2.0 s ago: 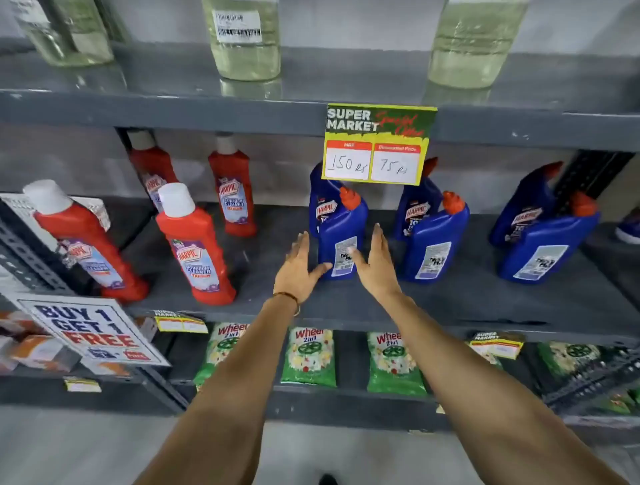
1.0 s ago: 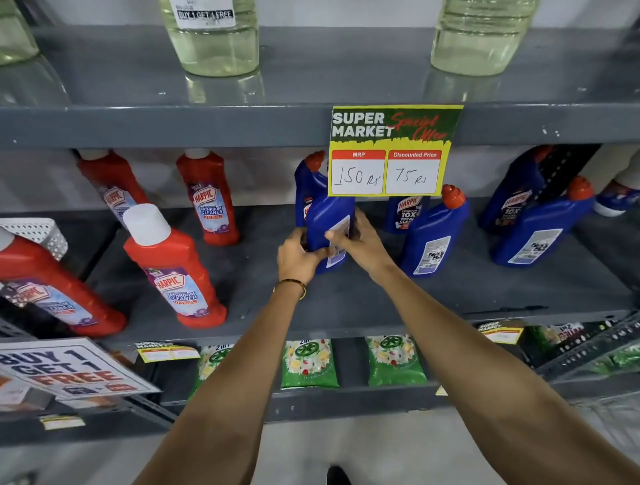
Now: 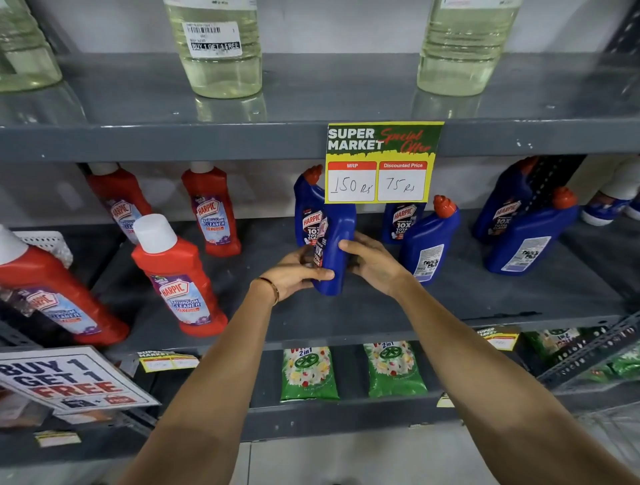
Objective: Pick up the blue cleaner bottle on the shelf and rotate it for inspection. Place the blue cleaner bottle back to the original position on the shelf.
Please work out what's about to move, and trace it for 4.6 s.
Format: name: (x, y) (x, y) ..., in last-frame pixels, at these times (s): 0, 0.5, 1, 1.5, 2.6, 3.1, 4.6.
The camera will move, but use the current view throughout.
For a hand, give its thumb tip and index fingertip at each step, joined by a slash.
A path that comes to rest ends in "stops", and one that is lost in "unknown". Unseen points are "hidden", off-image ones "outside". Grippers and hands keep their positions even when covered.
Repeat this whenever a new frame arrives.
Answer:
blue Harpic cleaner bottle: (334, 245) (319, 238) (317, 256) stops
blue Harpic cleaner bottle: (429, 244) (429, 244) (429, 244) (429, 244) (426, 242) (435, 222) (430, 247)
left hand: (334, 276)/(333, 251) (326, 273)/(302, 253) (319, 288)/(299, 276) (320, 287)/(299, 285) (426, 271)/(406, 250) (437, 253)/(421, 250) (427, 271)/(407, 261)
right hand: (336, 246)/(330, 234) (324, 253)/(326, 232) (325, 268)/(327, 245) (340, 271)/(354, 245) (428, 259)/(430, 250) (423, 247)/(422, 221) (443, 255)/(437, 232)

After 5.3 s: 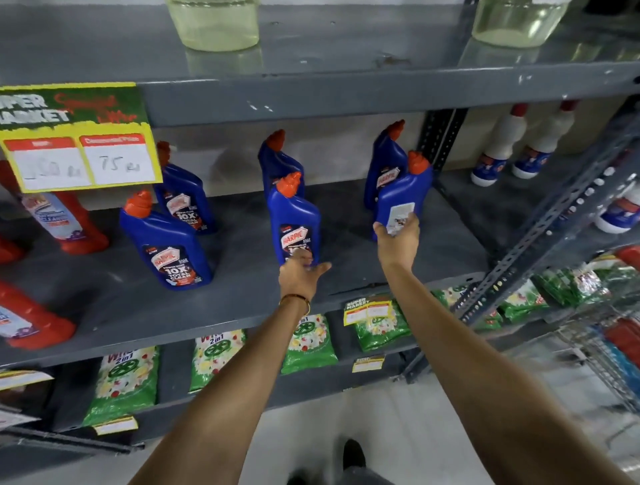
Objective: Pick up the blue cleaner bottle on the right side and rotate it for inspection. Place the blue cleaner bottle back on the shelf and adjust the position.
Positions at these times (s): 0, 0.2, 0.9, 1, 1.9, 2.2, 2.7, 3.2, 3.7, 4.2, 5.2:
blue Harpic cleaner bottle: (402, 198) (402, 198) (402, 193) (405, 185) (416, 196) (412, 202) (409, 205) (407, 206) (417, 222) (424, 230) (425, 232)
left hand: (330, 263)/(312, 259) (365, 252)/(346, 239) (409, 219)/(386, 206) (418, 210)/(391, 202) (431, 231)/(405, 212) (412, 229)/(391, 219) (404, 229)/(385, 222) (400, 228)/(391, 225) (410, 244)/(395, 243) (418, 254)/(400, 251) (424, 255)/(403, 250)
right hand: (378, 222)/(410, 213) (404, 217)/(432, 209) (414, 205)/(413, 193) (418, 192)/(417, 181) (420, 200)/(416, 182) (422, 213)/(414, 186) (420, 211)/(416, 196) (427, 207)/(407, 213) (437, 226)/(415, 230) (443, 235)/(421, 243) (436, 240)/(425, 246)

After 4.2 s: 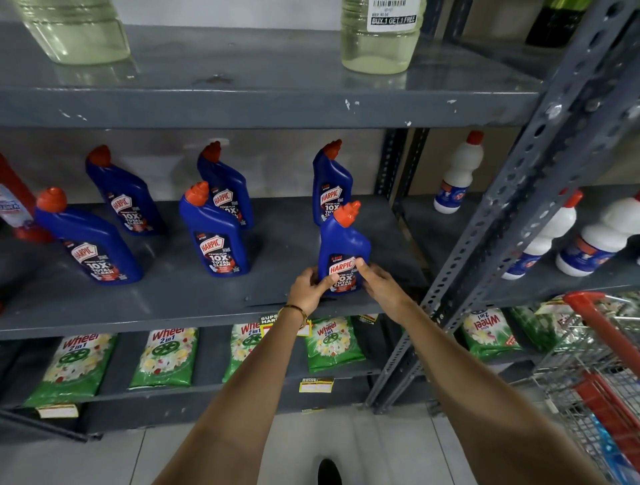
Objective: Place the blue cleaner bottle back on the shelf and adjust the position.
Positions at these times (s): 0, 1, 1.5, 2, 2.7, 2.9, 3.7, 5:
blue Harpic cleaner bottle: (214, 233) (214, 233) (214, 233) (214, 233) (214, 235) (212, 246) (208, 258) (207, 260)
left hand: (337, 274)/(327, 270) (339, 276)/(327, 269) (250, 286)/(246, 275) (191, 266)/(190, 262) (206, 256)/(211, 254) (202, 267)/(206, 265) (197, 289)/(197, 281) (78, 263)/(82, 260)
right hand: (352, 257)/(348, 264) (354, 262)/(352, 268) (333, 290)/(339, 304) (231, 259)/(256, 262) (222, 245)/(238, 254) (222, 257)/(240, 266) (218, 273)/(232, 284) (95, 258)/(122, 257)

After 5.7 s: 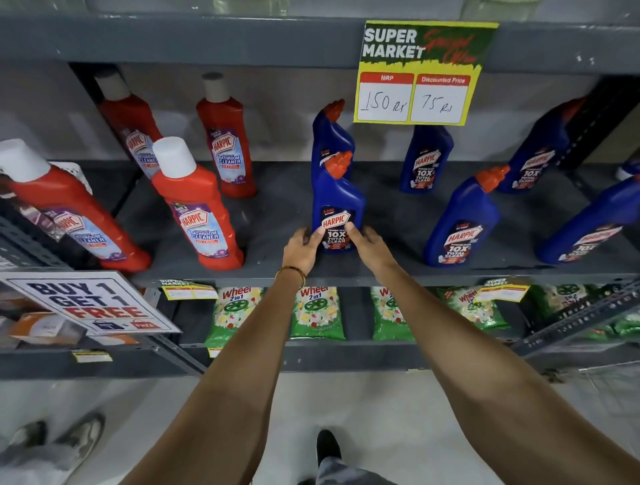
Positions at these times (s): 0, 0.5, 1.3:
blue Harpic cleaner bottle: (337, 208) (337, 221) (337, 223)
left hand: (321, 228)/(313, 230) (320, 243)/(313, 247) (320, 246)/(310, 247)
right hand: (346, 224)/(348, 229) (347, 240)/(349, 245) (348, 245)/(354, 249)

